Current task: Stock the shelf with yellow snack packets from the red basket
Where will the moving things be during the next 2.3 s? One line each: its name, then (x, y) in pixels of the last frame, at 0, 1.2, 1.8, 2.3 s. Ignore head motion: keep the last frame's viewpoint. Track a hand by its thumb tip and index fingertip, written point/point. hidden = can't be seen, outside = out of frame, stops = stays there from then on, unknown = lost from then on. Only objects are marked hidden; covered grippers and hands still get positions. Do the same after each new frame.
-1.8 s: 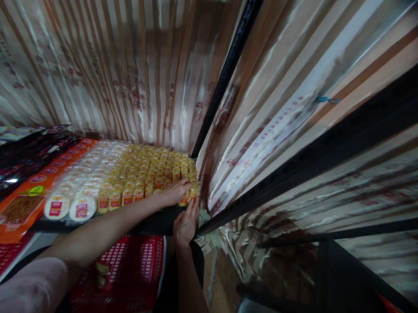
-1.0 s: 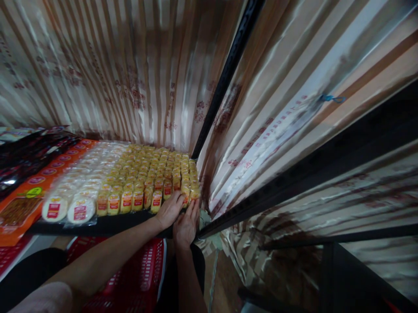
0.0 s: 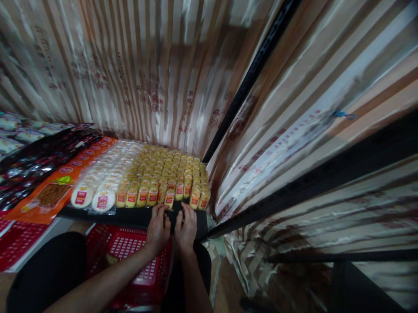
left hand: (165, 217)/(169, 207) (181, 198)/(182, 195) (184, 196)/(184, 194) (184, 197)/(184, 198)
right hand: (183, 213)/(183, 204) (197, 211)/(195, 203) (197, 211)/(197, 202) (195, 212)/(203, 200)

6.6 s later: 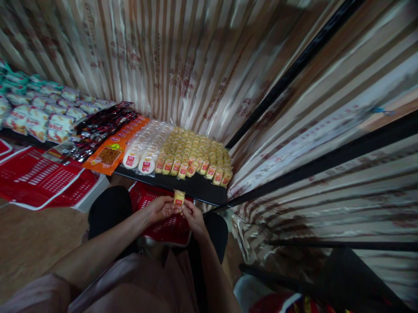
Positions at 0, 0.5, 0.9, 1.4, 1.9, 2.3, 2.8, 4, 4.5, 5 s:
yellow snack packet with red label: (179, 199) (190, 202) (193, 192) (205, 179) (204, 171) stops
left hand: (174, 201)/(180, 202) (185, 191)/(186, 194) (189, 192)/(187, 188) (205, 186)/(201, 184) (203, 178)/(203, 176) (206, 178)/(208, 176) (210, 182)/(205, 173) (205, 179)/(204, 170) stops
right hand: (181, 206)/(179, 200) (195, 199)/(190, 202) (201, 192)/(201, 188) (208, 181)/(208, 178) (207, 185)/(206, 175) (207, 186)/(205, 175) (206, 185)/(206, 176) (208, 182)/(211, 175) (208, 184)/(209, 175) (207, 184)/(207, 176)

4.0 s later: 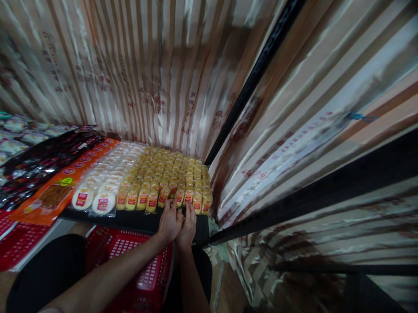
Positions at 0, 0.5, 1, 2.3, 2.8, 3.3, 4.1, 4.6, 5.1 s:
yellow snack packet with red label: hidden hidden hidden hidden hidden (125, 255) (138, 254) (162, 223) (174, 205)

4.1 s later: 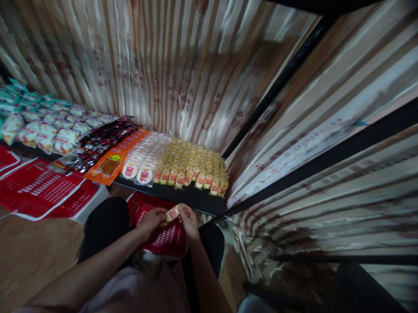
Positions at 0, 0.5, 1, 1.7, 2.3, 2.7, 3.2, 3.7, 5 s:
yellow snack packet with red label: (172, 214) (191, 196) (198, 186) (196, 183) (196, 182) (195, 181) stops
left hand: (168, 216)/(169, 213) (186, 202)/(185, 198) (189, 190)/(194, 187) (187, 189)/(193, 182) stops
right hand: (180, 207)/(181, 205) (189, 200)/(190, 195) (198, 189)/(200, 186) (198, 187)/(200, 186) (197, 185)/(199, 184) (197, 185)/(199, 182) (198, 184)/(197, 184) (198, 186)/(199, 180) (196, 188)/(196, 180)

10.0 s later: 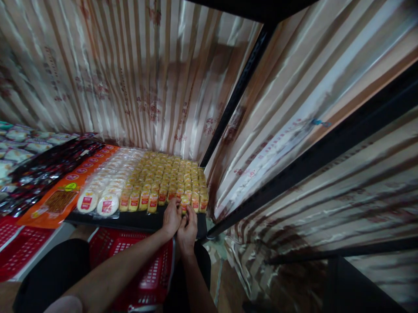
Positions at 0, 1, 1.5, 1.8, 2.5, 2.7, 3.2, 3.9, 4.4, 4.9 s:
left hand: (180, 208)/(181, 203) (183, 205)/(184, 204) (182, 207)/(184, 208) (182, 207)/(185, 208) (184, 194)/(188, 195) (197, 185)/(199, 180) (201, 185)/(200, 178) (201, 187)/(201, 179) (205, 190)/(205, 183) (193, 209)/(195, 196)
right hand: (186, 218)/(186, 206) (188, 217)/(187, 205) (189, 217)/(186, 207) (194, 212)/(199, 204) (191, 200)/(206, 199) (192, 201)/(206, 199) (192, 200)/(205, 197) (191, 201)/(205, 199) (191, 201)/(206, 199) (193, 205)/(203, 199)

